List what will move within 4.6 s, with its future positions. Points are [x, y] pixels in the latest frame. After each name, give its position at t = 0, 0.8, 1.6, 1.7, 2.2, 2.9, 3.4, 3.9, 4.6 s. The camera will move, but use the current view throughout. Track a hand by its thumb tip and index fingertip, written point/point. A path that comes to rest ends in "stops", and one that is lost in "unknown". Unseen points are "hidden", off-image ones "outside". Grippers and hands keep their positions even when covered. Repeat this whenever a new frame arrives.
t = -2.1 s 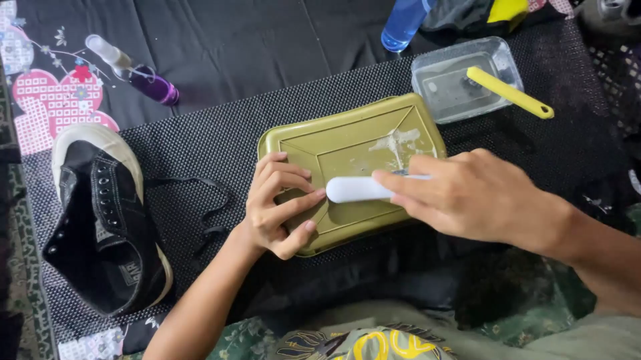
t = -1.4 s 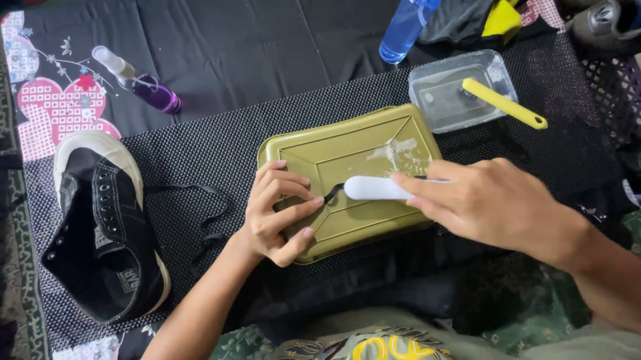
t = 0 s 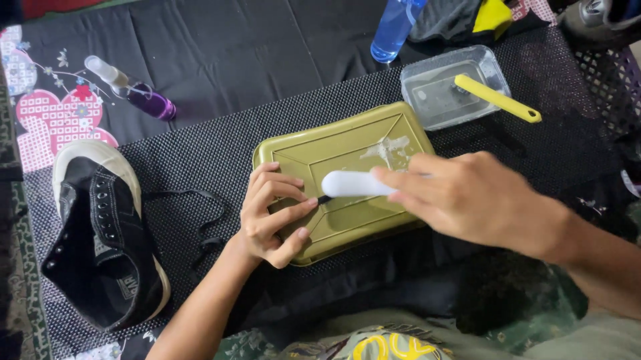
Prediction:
white scrub brush: [365, 184] [357, 197] [392, 180] [408, 179] [482, 99] [452, 106] [470, 94] [521, 59] [501, 84]
right hand: [396, 203]/[376, 172] [388, 213]/[365, 182] [424, 198]/[404, 167] [440, 195]/[423, 170] [494, 125]/[499, 100] [465, 127]/[467, 107] [482, 118]/[486, 96] [524, 85]/[538, 57] [509, 111]/[525, 79]

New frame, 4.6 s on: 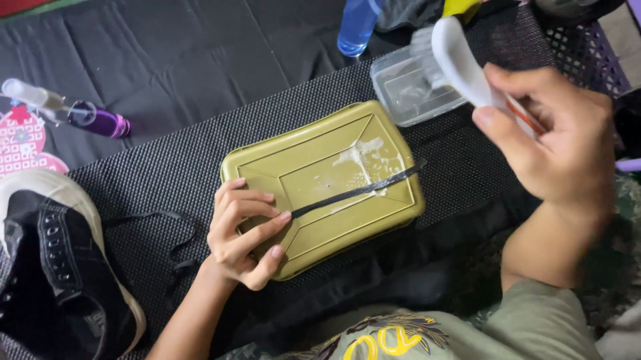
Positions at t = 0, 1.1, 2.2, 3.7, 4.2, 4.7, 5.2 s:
white scrub brush: [473, 80] [350, 197] [407, 178] [387, 179] [334, 206] [376, 180] [381, 180]
black shoelace: [303, 210] [296, 213] [301, 212] [299, 214] [286, 222] [298, 214] [292, 215]
left hand: [279, 249]/[288, 220] [275, 250]/[286, 220] [278, 252]/[287, 221] [277, 254]/[287, 232] [277, 249]/[285, 231] [282, 236]/[281, 229] [256, 235]/[263, 235]
right hand: [482, 109]/[497, 73] [382, 215]/[362, 189] [445, 182]/[422, 163] [416, 192]/[404, 164] [365, 218]/[345, 189] [406, 198]/[396, 165] [410, 196]/[395, 166]

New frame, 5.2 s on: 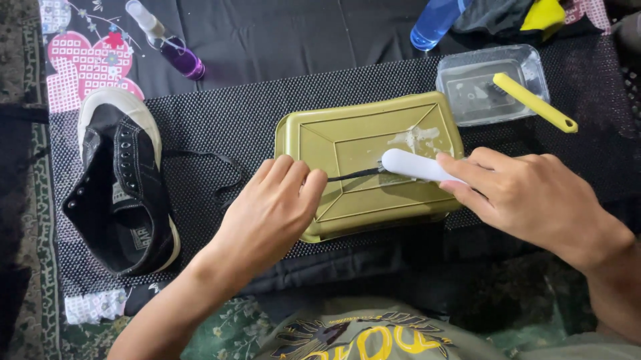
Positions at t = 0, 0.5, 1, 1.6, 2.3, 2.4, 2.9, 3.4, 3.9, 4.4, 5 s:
white scrub brush: [425, 168] [425, 169] [434, 171] [368, 180] [368, 175] [366, 178] [391, 170] [431, 168] [384, 176] [380, 170] [417, 161]
black shoelace: [338, 178] [325, 180] [326, 179] [322, 180] [322, 180] [322, 179] [329, 179] stops
left hand: [300, 189]/[307, 190] [308, 187]/[287, 195] [307, 176]/[288, 143] [319, 174]/[287, 110] [315, 176]/[281, 109] stops
right hand: [451, 188]/[442, 157] [452, 189]/[442, 157] [465, 190]/[454, 159] [394, 196]/[380, 165] [402, 192]/[385, 163] [406, 186]/[384, 166] [427, 189]/[411, 158] [473, 184]/[456, 160] [424, 194]/[402, 163] [412, 194]/[398, 160] [450, 188]/[439, 154]

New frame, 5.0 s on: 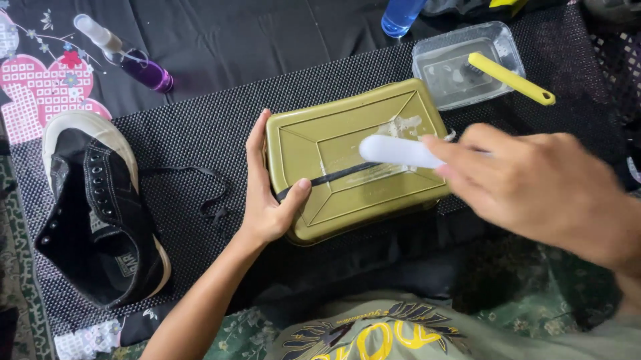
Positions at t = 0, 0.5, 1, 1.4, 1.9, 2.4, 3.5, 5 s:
white scrub brush: [409, 152] [416, 157] [369, 172] [398, 148] [423, 163] [370, 173] [422, 153] [390, 160]
right hand: [445, 176]/[430, 142] [452, 182]/[437, 145] [403, 190]/[383, 155] [433, 171]/[417, 138] [462, 180]/[441, 150] [405, 189]/[387, 157] [461, 177]/[450, 145] [422, 182]/[406, 149]

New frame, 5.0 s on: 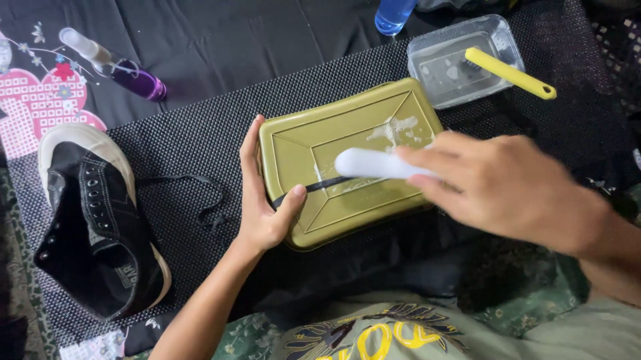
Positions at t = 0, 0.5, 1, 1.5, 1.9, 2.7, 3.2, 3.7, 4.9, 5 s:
white scrub brush: [384, 164] [422, 165] [385, 174] [356, 180] [398, 170] [412, 166] [361, 175] [389, 168] [479, 117] [495, 127]
right hand: [416, 186]/[399, 152] [461, 182]/[438, 150] [423, 191]/[402, 160] [388, 195]/[372, 167] [436, 187]/[413, 154] [448, 184]/[427, 149] [395, 191]/[376, 159] [430, 188]/[412, 154] [468, 138]/[476, 144] [482, 145]/[491, 152]

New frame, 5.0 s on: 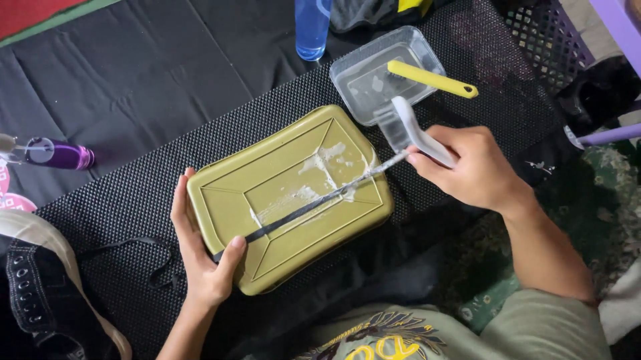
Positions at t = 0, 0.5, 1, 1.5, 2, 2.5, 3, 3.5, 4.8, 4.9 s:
white scrub brush: [419, 136] [424, 136] [301, 219] [356, 182] [338, 199] [301, 212] [404, 85] [384, 93] [385, 102] [357, 135]
right hand: [411, 156]/[421, 160] [420, 153]/[430, 159] [344, 223]/[320, 205] [394, 183]/[370, 163] [380, 210]/[356, 185] [340, 221]/[316, 198] [428, 107]/[423, 79] [404, 111]/[401, 95] [410, 126]/[400, 101] [385, 160]/[370, 130]

